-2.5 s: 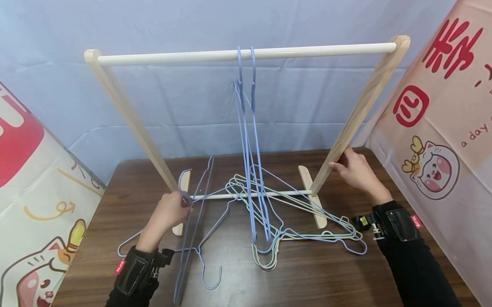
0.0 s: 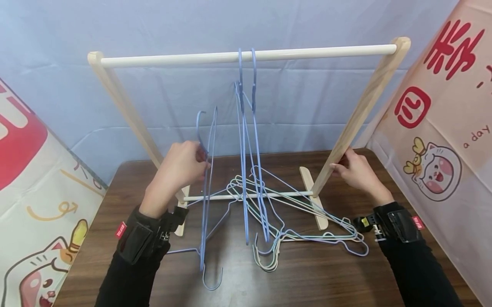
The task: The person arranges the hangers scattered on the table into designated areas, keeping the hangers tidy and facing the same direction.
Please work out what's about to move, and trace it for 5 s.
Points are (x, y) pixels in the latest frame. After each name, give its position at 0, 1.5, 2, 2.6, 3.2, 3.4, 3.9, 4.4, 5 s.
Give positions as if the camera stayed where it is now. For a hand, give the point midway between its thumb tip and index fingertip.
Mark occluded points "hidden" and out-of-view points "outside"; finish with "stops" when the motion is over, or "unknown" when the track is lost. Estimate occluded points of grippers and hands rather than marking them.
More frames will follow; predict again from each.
blue wire hanger: (208, 179) (223, 158) (227, 154) (230, 148) (232, 148) stops
left hand: (213, 163) (227, 136) (233, 130) (236, 122) (239, 121) (240, 121) (240, 124) (239, 125) (236, 122)

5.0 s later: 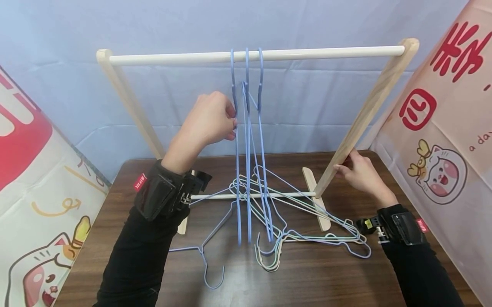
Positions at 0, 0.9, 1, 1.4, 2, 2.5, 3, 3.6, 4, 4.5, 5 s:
left hand: (241, 121) (226, 151) (224, 156) (218, 173) (209, 202) (201, 228) (201, 242) (200, 249) (200, 249) (202, 247) (205, 239)

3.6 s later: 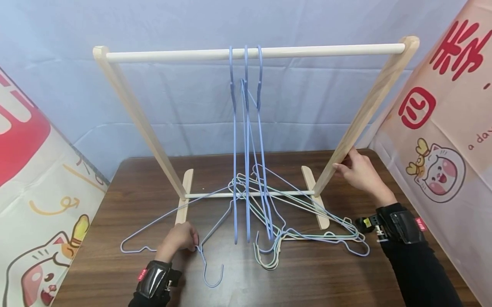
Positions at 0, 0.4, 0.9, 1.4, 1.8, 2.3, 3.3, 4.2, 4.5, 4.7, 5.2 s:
blue wire hanger: (188, 225) (188, 225) (186, 223) (186, 222) (186, 220) (190, 216) (192, 216) (193, 209) (194, 204) (193, 200) (196, 189)
left hand: (199, 248) (199, 248) (200, 246) (204, 238) (204, 231) (200, 220) (198, 205) (197, 196) (196, 191) (197, 187) (201, 174)

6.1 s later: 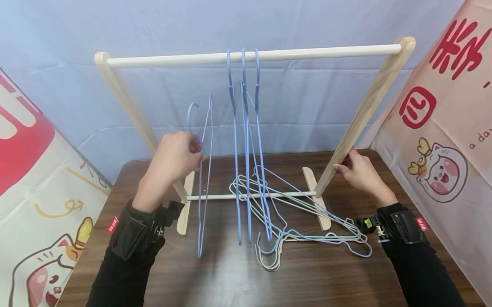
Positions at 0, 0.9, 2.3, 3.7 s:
blue wire hanger: (204, 171) (215, 151) (223, 139) (235, 141)
left hand: (208, 154) (220, 134) (227, 115) (236, 118)

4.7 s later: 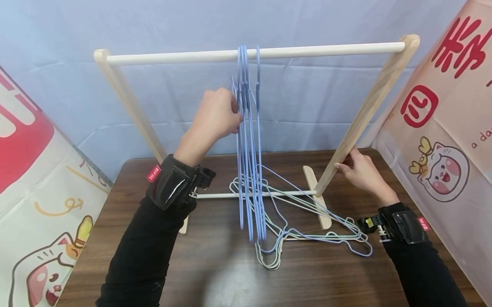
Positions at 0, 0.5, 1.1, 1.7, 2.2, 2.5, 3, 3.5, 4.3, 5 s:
left hand: (244, 117) (245, 119) (233, 122) (215, 143) (203, 164) (197, 173) (187, 182) (182, 183) (178, 177) (179, 170)
right hand: (343, 159) (343, 158) (343, 158) (343, 158) (343, 158) (343, 159) (343, 158) (342, 157) (342, 159) (342, 175)

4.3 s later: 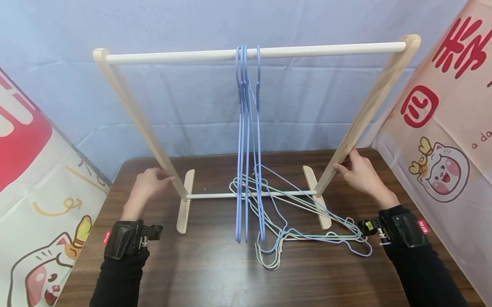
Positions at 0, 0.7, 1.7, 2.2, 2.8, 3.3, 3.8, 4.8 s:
blue wire hanger: (302, 217) (302, 217) (302, 217) (302, 217) (302, 217) (302, 216) (303, 215) (305, 202)
right hand: (342, 159) (342, 175) (314, 212) (305, 223) (301, 231) (301, 230) (302, 230) (307, 211)

